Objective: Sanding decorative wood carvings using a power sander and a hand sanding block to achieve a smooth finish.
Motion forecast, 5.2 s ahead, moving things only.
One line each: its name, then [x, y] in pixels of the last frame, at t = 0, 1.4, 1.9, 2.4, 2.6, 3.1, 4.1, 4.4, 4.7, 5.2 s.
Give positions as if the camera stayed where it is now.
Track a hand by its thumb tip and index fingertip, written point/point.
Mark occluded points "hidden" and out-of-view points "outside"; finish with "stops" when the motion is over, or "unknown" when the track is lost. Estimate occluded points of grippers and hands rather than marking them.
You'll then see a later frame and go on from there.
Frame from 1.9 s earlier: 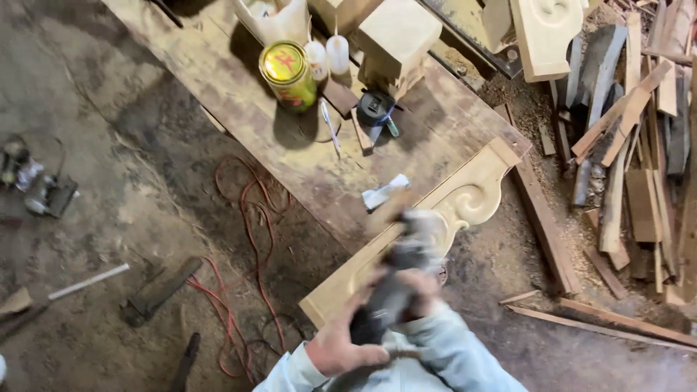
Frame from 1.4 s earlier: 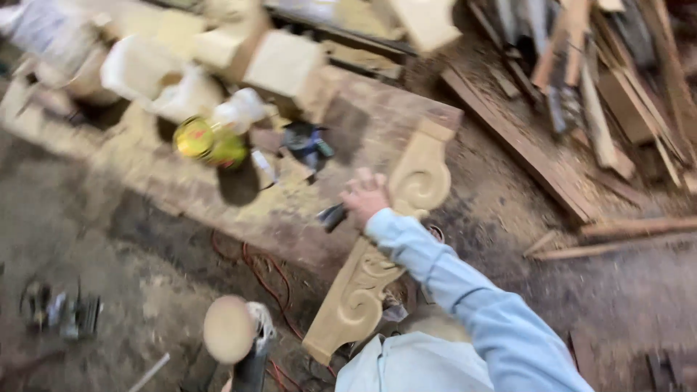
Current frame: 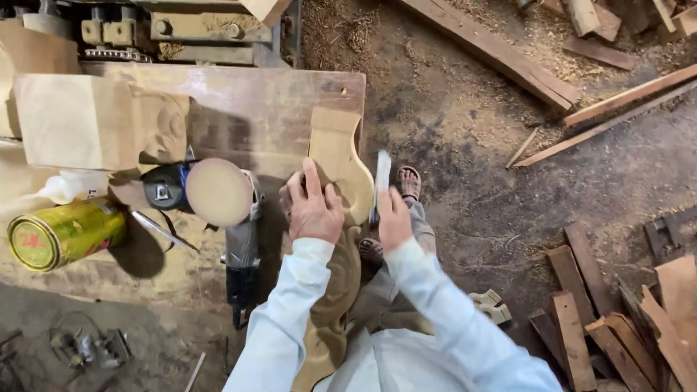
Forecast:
white and blue sanding block: [381, 183] [376, 146] [367, 147] [385, 175] [388, 164] [386, 184] [372, 192] [376, 187] [418, 165] [362, 198]
long carved wooden panel: [335, 245] [334, 239] [330, 240] [335, 239] [336, 232] [336, 232] [332, 226] [333, 226] [335, 230] [331, 256]
right hand: [383, 187]/[378, 189] [372, 161]/[372, 183] [371, 157]/[374, 179] [384, 182]/[379, 201] [386, 183]/[381, 194] [382, 199]/[380, 190] [375, 197]/[362, 201] [378, 197]/[367, 212] [409, 179]/[413, 187] [350, 211]/[366, 176]

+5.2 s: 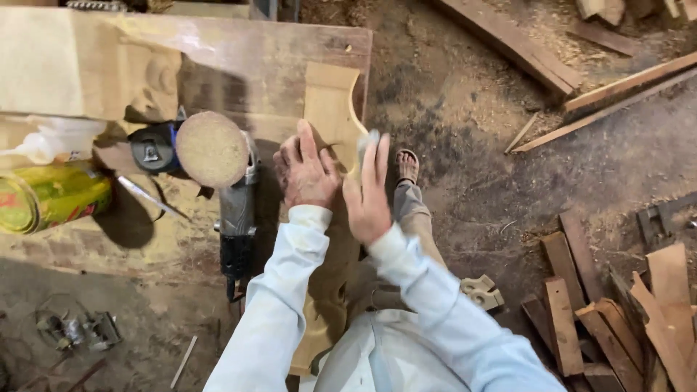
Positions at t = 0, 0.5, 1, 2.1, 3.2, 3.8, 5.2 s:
white and blue sanding block: [367, 152] [370, 157] [372, 144] [366, 122] [382, 146] [381, 147] [387, 164]
left hand: [322, 151]/[300, 120] [319, 148]/[296, 116] [319, 149]/[296, 117] [316, 149]/[294, 117] [333, 169]/[315, 134] [333, 169]/[315, 136] [335, 165]/[317, 130]
right hand: [351, 176]/[369, 137] [336, 185]/[375, 144] [333, 191]/[381, 143] [366, 142]/[373, 109] [340, 193]/[380, 140] [336, 203]/[378, 141] [342, 225]/[388, 161]

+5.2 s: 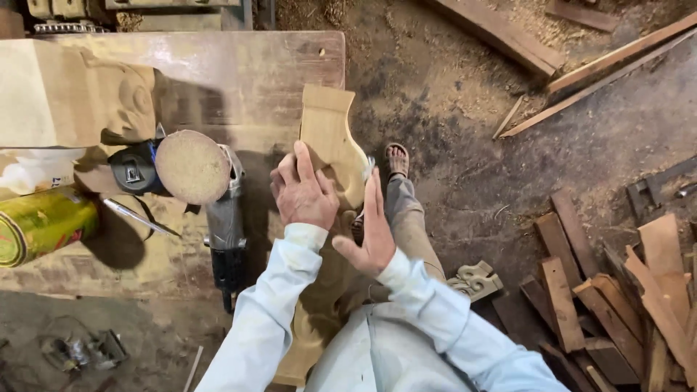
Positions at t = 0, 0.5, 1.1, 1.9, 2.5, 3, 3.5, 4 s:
white and blue sanding block: [369, 171] [358, 146] [413, 162] [401, 199] [335, 372] [358, 311] [340, 316] [327, 342]
long carved wooden panel: [329, 232] [328, 229] [330, 229] [300, 274] [313, 250] [314, 253] [311, 269] [309, 269]
left hand: [319, 174]/[298, 141] [317, 175]/[297, 143] [319, 177]/[299, 144] [348, 218]/[325, 203] [340, 365]/[343, 355] [355, 321]/[355, 309] [336, 316]/[339, 336] [332, 332]/[330, 351]
right hand: [329, 236]/[370, 168] [328, 217]/[357, 154] [413, 171]/[418, 143] [406, 214]/[395, 187] [343, 284]/[302, 297] [362, 266]/[292, 286] stops

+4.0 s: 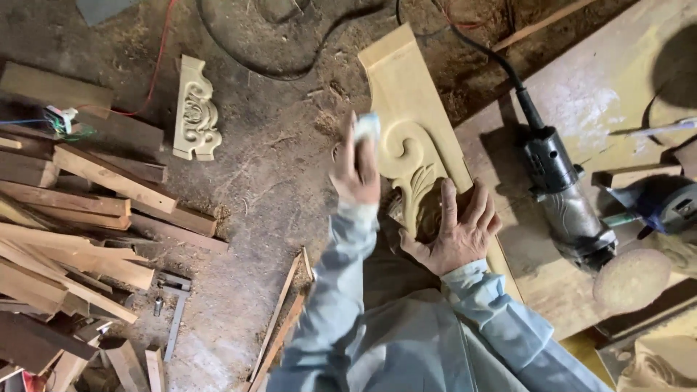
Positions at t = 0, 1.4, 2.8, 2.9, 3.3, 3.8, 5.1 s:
white and blue sanding block: [367, 133] [361, 128] [366, 151] [358, 120] [361, 145] [363, 135] [302, 90]
left hand: [370, 148]/[356, 125] [361, 137]/[347, 123] [362, 147]/[352, 138] [359, 129]/[347, 121] [360, 148]/[350, 139] [355, 133]/[349, 135] [299, 92]/[293, 87]

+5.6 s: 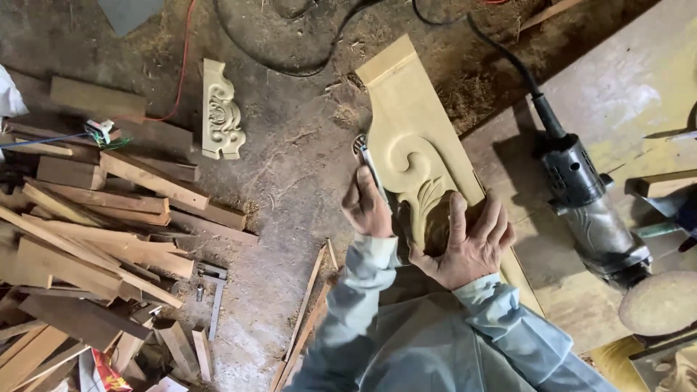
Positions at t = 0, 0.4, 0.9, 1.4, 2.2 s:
white and blue sanding block: [371, 172] [366, 148] [336, 114] [424, 212] [430, 206]
long carved wooden panel: [444, 200] [443, 200] [443, 199] [450, 209] [452, 220]
left hand: [363, 163]/[365, 155] [364, 154]/[362, 145] [342, 133]/[335, 105] [426, 233]/[425, 230] [428, 204]/[421, 176]
right hand: [407, 245]/[458, 193] [408, 247]/[456, 194] [416, 244]/[461, 195] [470, 247]/[478, 209] [463, 272]/[484, 241]

